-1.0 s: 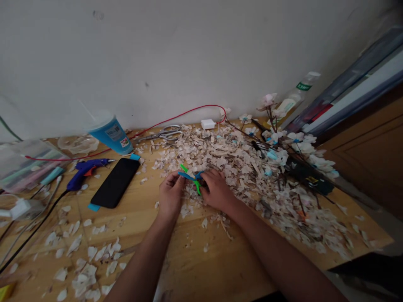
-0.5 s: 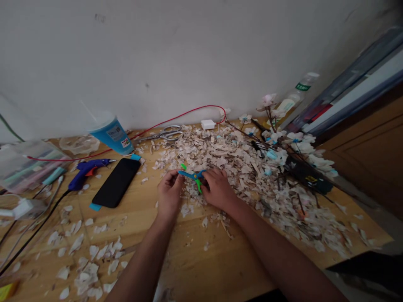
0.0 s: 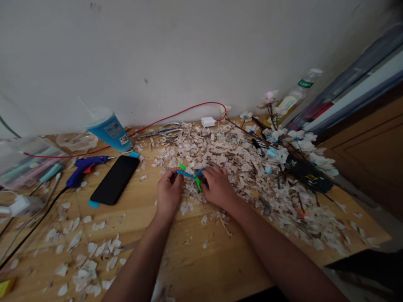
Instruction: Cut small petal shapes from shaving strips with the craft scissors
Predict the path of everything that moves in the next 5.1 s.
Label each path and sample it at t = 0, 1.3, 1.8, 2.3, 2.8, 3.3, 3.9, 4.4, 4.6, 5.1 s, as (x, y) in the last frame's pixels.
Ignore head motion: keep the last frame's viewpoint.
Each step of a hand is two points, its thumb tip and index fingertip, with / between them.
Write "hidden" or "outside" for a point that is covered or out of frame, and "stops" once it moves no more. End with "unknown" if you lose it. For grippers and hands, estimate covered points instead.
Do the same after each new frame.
blue and green craft scissors: (195, 177) outside outside (271, 260) (272, 255) (309, 291) (228, 208) (204, 210) stops
small pale shaving piece: hidden hidden hidden hidden hidden (222, 187) (204, 210) (187, 215) (187, 212) (187, 208)
left hand: (183, 172)/(182, 170) (179, 177)/(179, 177) (127, 216)/(129, 209) (207, 220)/(213, 213) (223, 161)/(221, 156) (231, 191)/(219, 182) (205, 211)/(194, 204) (189, 215)/(182, 209) (192, 216)/(184, 206) (196, 213)/(187, 204)
right hand: (203, 183)/(201, 180) (316, 275)/(307, 259) outside (279, 268)/(270, 262) (278, 256)/(266, 245) (298, 275)/(287, 257) (217, 214)/(217, 205) (206, 225)/(209, 209) (204, 226)/(209, 217) (206, 226)/(209, 223)

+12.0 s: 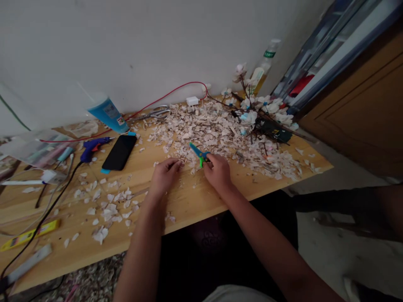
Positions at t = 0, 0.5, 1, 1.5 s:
blue and green craft scissors: (201, 156) (239, 227) (265, 203) (256, 199)
left hand: (182, 162)/(183, 165) (175, 158)/(176, 162) (117, 195)/(122, 193) (208, 135)/(198, 119)
right hand: (205, 160)/(204, 162) (249, 234)/(240, 227) (270, 207)/(265, 207) (260, 199)/(254, 194)

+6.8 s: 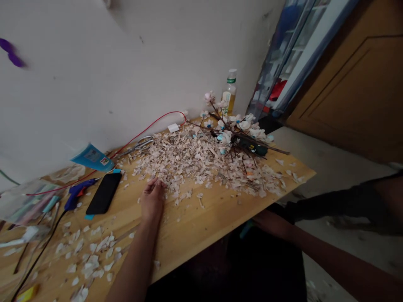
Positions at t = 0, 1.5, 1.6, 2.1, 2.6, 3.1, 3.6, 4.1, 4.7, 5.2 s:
blue and green craft scissors: (247, 228) (172, 190) (173, 190) stops
small pale shaving piece: (155, 182) (158, 188) (158, 188) (158, 189) (159, 190) (160, 189) stops
left hand: (161, 182)/(158, 180) (164, 189)/(163, 188) stops
right hand: (252, 215)/(252, 220) (177, 202)/(175, 193) (178, 202)/(174, 193) (179, 200)/(176, 191) (179, 200)/(177, 192) (179, 200)/(178, 193) (180, 198)/(178, 193) stops

